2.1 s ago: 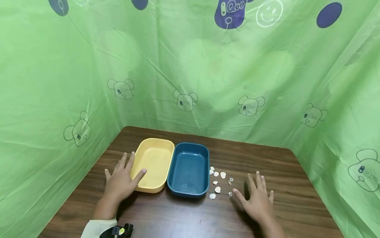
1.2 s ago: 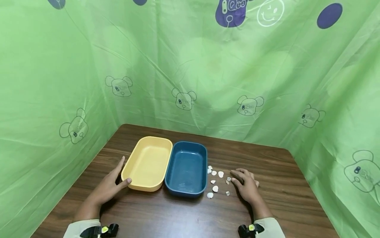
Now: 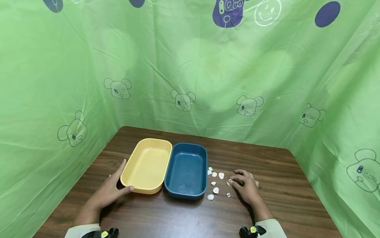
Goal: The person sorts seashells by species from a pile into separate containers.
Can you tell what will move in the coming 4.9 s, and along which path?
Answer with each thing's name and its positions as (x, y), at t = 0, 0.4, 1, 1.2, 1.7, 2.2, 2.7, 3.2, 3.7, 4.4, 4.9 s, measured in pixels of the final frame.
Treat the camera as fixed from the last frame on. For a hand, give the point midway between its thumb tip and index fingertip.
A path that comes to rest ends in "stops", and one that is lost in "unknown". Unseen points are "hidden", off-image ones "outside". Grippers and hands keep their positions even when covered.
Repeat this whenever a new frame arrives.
small gray-white seashell: (230, 180) (231, 181) (233, 180) (232, 179) (233, 172) (224, 164) (208, 158) (200, 173) stops
right hand: (229, 182) (231, 183) (233, 183) (233, 181) (233, 174) (224, 165) (206, 159) (204, 158) (214, 158) (223, 171) (228, 179)

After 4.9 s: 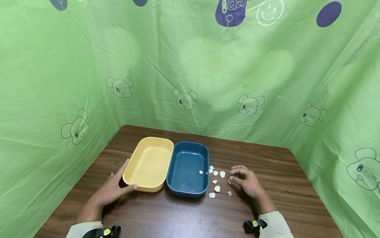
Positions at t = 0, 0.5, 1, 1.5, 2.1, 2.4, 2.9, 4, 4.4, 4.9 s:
small tan seashell: (229, 182) (229, 182) (229, 182) (229, 182) (229, 182) (228, 182) (229, 182) (230, 180) (231, 179) (230, 173)

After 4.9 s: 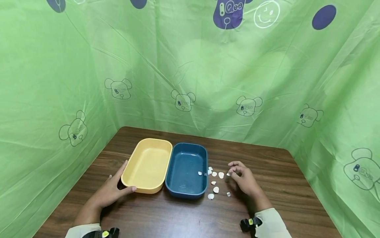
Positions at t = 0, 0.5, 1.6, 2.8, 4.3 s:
small tan seashell: (229, 174) (222, 166) (198, 179) stops
right hand: (229, 175) (221, 167) (203, 163) (219, 171) (230, 190)

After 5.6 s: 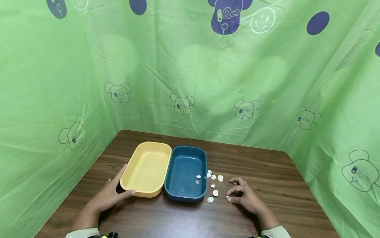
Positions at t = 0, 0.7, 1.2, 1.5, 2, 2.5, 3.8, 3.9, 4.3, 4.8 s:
small gray seashell: (227, 196) (229, 196) (230, 194) (231, 194) (232, 190) (225, 178) (197, 170) (192, 173) stops
right hand: (227, 200) (228, 199) (231, 198) (231, 196) (232, 192) (225, 180) (199, 165) (200, 165) (203, 164) (209, 159)

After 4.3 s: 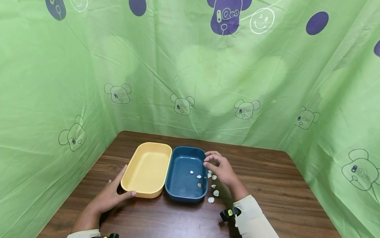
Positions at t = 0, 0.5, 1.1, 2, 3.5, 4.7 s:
right hand: (203, 164) (210, 160) (214, 161) (211, 170) (210, 172) (214, 170)

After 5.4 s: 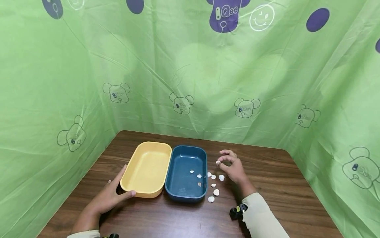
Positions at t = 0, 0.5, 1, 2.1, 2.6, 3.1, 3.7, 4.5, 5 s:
small white seashell: (218, 162) (212, 162) (203, 165) (195, 175) stops
right hand: (217, 164) (210, 164) (201, 167) (203, 165) (210, 171) (216, 177) (216, 185) (212, 186) (212, 188)

